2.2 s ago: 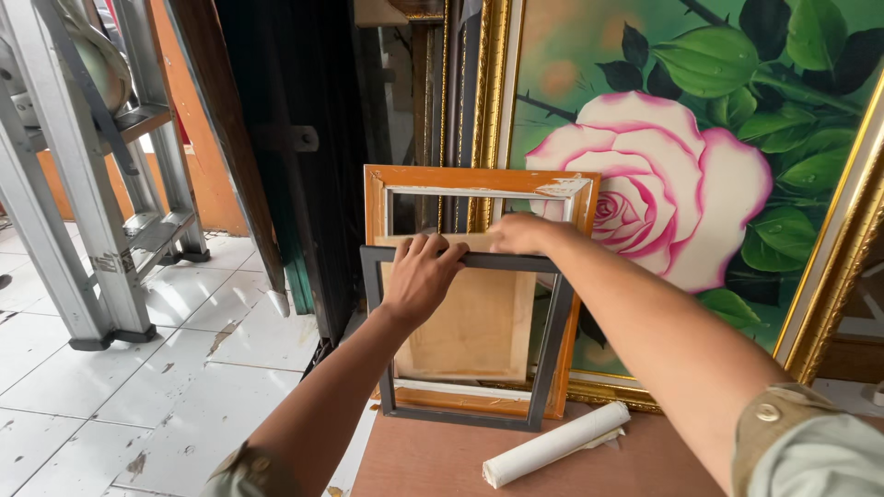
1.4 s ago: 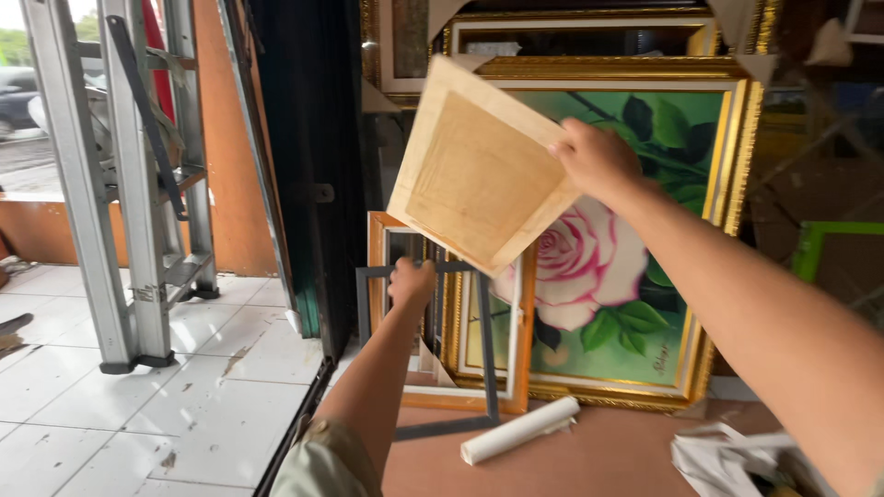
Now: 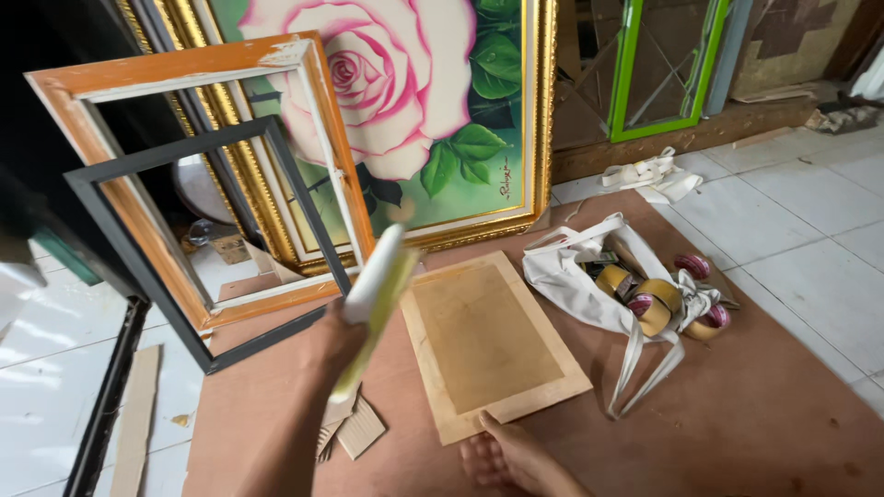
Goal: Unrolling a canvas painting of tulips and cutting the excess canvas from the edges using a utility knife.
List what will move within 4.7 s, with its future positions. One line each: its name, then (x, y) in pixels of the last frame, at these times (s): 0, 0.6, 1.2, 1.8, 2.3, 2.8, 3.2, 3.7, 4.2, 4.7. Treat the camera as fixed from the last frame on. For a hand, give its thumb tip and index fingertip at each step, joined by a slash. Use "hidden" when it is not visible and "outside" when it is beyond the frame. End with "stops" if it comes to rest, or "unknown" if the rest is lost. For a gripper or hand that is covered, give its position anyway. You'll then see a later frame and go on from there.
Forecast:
wooden backing board: (490, 342) (530, 311) (530, 311) (530, 311) (530, 311) (530, 311) (530, 311) (530, 311) hidden hidden
tulip canvas painting: (373, 304) (460, 350) (487, 300) (475, 356) (472, 357) (463, 353) (488, 343) (480, 347) (468, 318) (476, 305)
left hand: (356, 327)/(346, 306) (458, 349)/(427, 334) (440, 296)/(453, 295) (474, 307)/(456, 282) (473, 299)/(472, 264) (429, 421)/(421, 425) (430, 405)/(391, 404) (430, 433)/(417, 432) (401, 368)/(394, 383) (404, 353)/(403, 367)
right hand: (481, 410)/(470, 443) (489, 333)/(493, 346) (529, 287)/(521, 285) (521, 404)/(522, 411) (565, 378)/(585, 367) (553, 375)/(552, 376) (565, 391)/(569, 391) (568, 385)/(572, 382) (553, 335)/(561, 341) (566, 325)/(568, 334)

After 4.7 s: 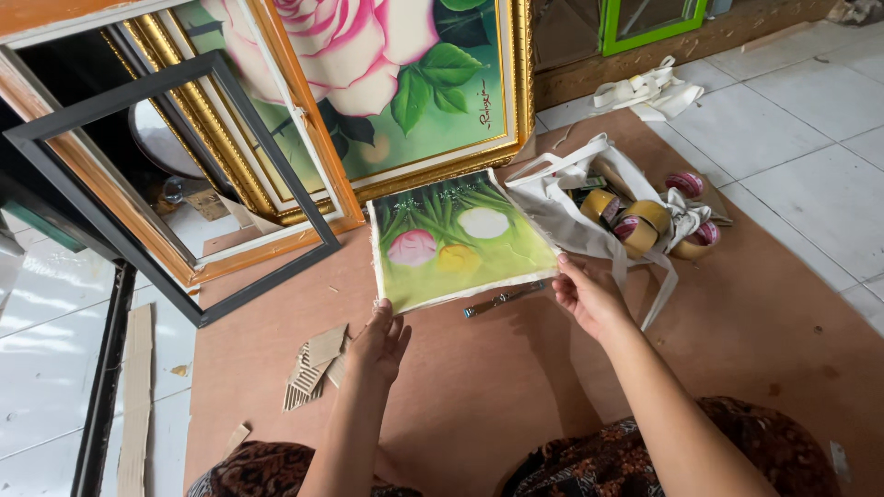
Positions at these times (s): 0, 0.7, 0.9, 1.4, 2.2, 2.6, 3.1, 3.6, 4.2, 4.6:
tulip canvas painting: (459, 242) (457, 237) (461, 236) (469, 233) (478, 247) (476, 247) (476, 243) (478, 244) (485, 244) (486, 243)
white cloth bag with tape rolls: (610, 207) (610, 207) (618, 196) (644, 189) stops
left hand: (386, 298)/(388, 312) (381, 300)/(377, 307) (388, 299)/(386, 307) (408, 298)/(397, 314) (397, 307)/(396, 316) (400, 303)/(396, 317) (404, 291)/(404, 300) (403, 298)/(398, 304) (415, 305)/(407, 314) (416, 304)/(409, 311)
right hand: (557, 256)/(560, 265) (571, 218)/(553, 235) (573, 186)/(578, 191) (599, 199)/(577, 222) (570, 281)/(581, 292) (575, 273)/(578, 290) (577, 268)/(581, 284) (577, 268)/(587, 285) (516, 285)/(514, 301) (540, 285)/(540, 300)

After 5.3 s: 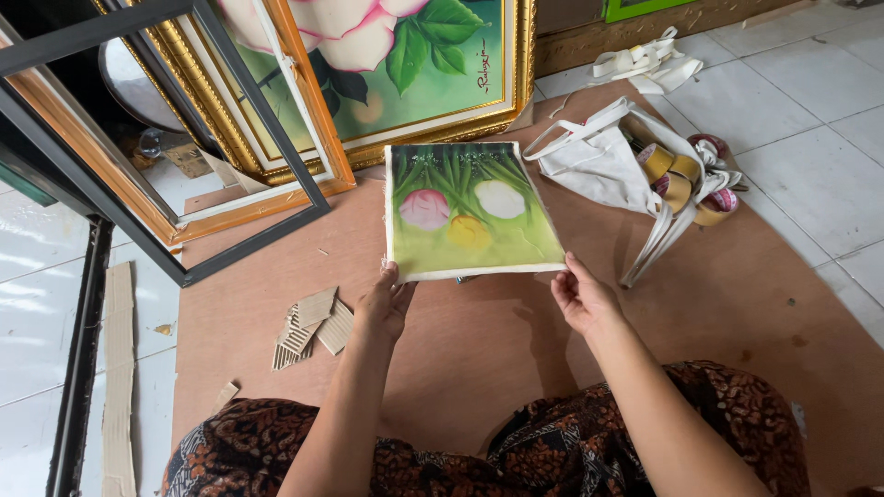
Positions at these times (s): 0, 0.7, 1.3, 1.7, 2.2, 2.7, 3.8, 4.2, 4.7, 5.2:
tulip canvas painting: (467, 210) (467, 215) (466, 212) (466, 210) (463, 209) (468, 204) (463, 199) (477, 218) (459, 207) (468, 189)
left hand: (392, 261)/(394, 271) (381, 269)/(380, 280) (382, 261)/(385, 276) (376, 260)/(386, 271) (374, 253)/(386, 273) (385, 251)/(386, 265) (480, 234)/(475, 252) (498, 229)/(499, 251) (482, 224)/(484, 233) (476, 191)/(461, 185)
right hand: (567, 250)/(569, 266) (567, 246)/(562, 251) (570, 239)/(563, 254) (566, 241)/(563, 258) (566, 236)/(554, 252) (504, 242)/(502, 259) (485, 235)/(499, 235) (508, 221)/(513, 228) (494, 213)/(487, 204) (486, 187)/(482, 181)

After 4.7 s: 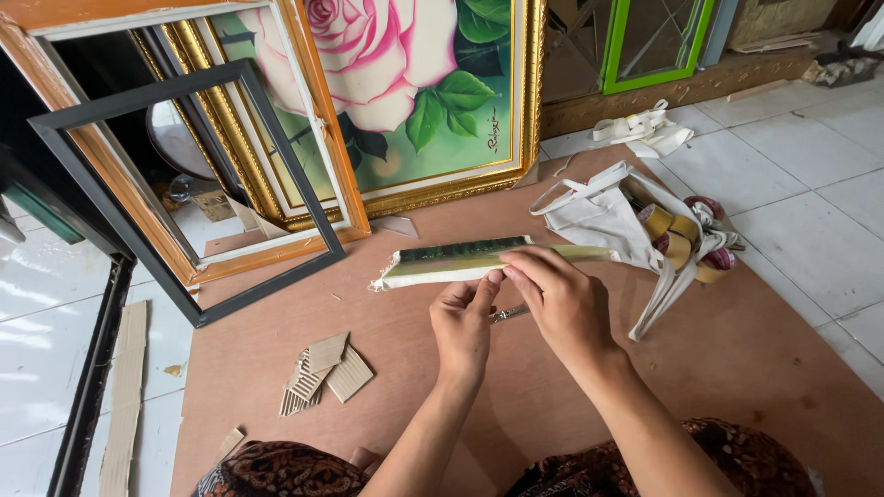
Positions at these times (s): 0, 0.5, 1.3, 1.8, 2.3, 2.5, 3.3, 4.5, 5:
tulip canvas painting: (477, 261) (486, 245) stops
metal stapler with blue tips: (508, 313) (508, 313) (506, 306) (542, 262) (518, 299) (508, 312) (501, 301) (502, 304) (496, 301)
left hand: (496, 276)/(497, 285) (493, 247)/(480, 242) (489, 250)/(484, 252) (482, 247)/(473, 242) (489, 256)/(482, 254) (484, 251)/(478, 255) (488, 253)/(477, 254) (484, 247)/(481, 253) (479, 259)/(473, 253)
right hand: (510, 268)/(503, 259) (503, 244)/(499, 239) (519, 316)/(523, 308) (529, 266)/(550, 248) (527, 271)/(523, 271) (528, 256)/(499, 269) (509, 247)/(494, 266) (519, 241)/(513, 279) (511, 240)/(492, 269)

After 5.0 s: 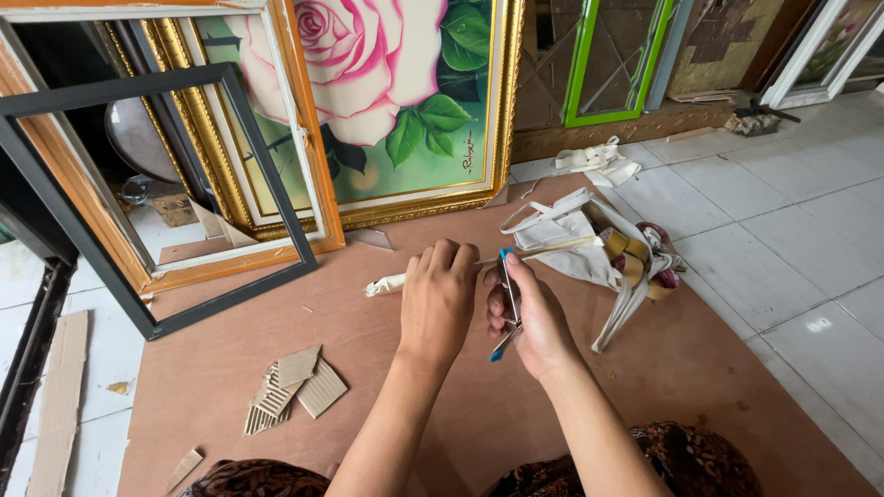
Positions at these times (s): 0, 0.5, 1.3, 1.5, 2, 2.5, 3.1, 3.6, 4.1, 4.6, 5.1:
wooden backing board: hidden hidden hidden hidden hidden hidden hidden (471, 337) (462, 342) (454, 348) (446, 352)
tulip canvas painting: (483, 262) (478, 261) (485, 259) (486, 260) (486, 269) (510, 297) (460, 246) (467, 276) (469, 285) (461, 290) (448, 283)
metal stapler with blue tips: (508, 304) (490, 298) (495, 299) (499, 302) (506, 365) (520, 355) stops
left hand: (473, 270)/(469, 264) (472, 264)/(468, 263) (471, 263)/(468, 260) (471, 264)/(467, 261) (475, 270)/(479, 270) (436, 279)/(445, 274) (389, 295)/(429, 295) (453, 321)/(456, 349) (451, 351)/(456, 365) (428, 345)/(426, 360) (368, 332)/(355, 342)
right hand: (507, 252)/(486, 279) (488, 251)/(475, 281) (478, 251)/(474, 294) (479, 249)/(475, 293) (490, 322)/(494, 345) (565, 283)/(539, 289) (508, 300)/(499, 299) (457, 340)/(452, 339) (483, 330)/(457, 356) (471, 351)/(471, 370) (516, 335)/(521, 342)

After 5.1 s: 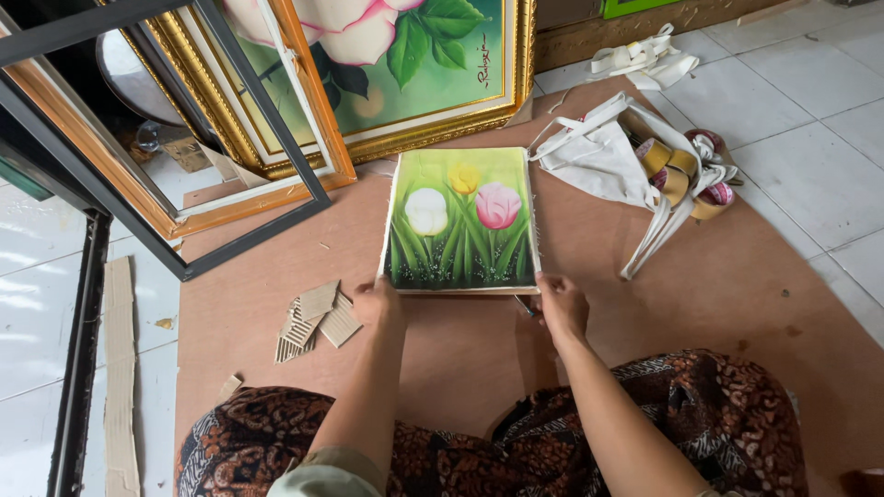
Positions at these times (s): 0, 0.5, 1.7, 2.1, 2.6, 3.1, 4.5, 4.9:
left hand: (383, 274)/(372, 285) (389, 266)/(387, 281) (397, 273)/(391, 291) (472, 273)/(469, 287) (482, 265)/(484, 286) (476, 282)/(485, 280) (475, 252)/(475, 281) (488, 243)/(493, 269)
right hand: (535, 273)/(541, 280) (537, 263)/(552, 264) (491, 272)/(492, 288) (485, 276)/(489, 292) (484, 266)/(485, 283) (477, 267)/(479, 289) (475, 250)/(479, 264) (527, 239)/(533, 261)

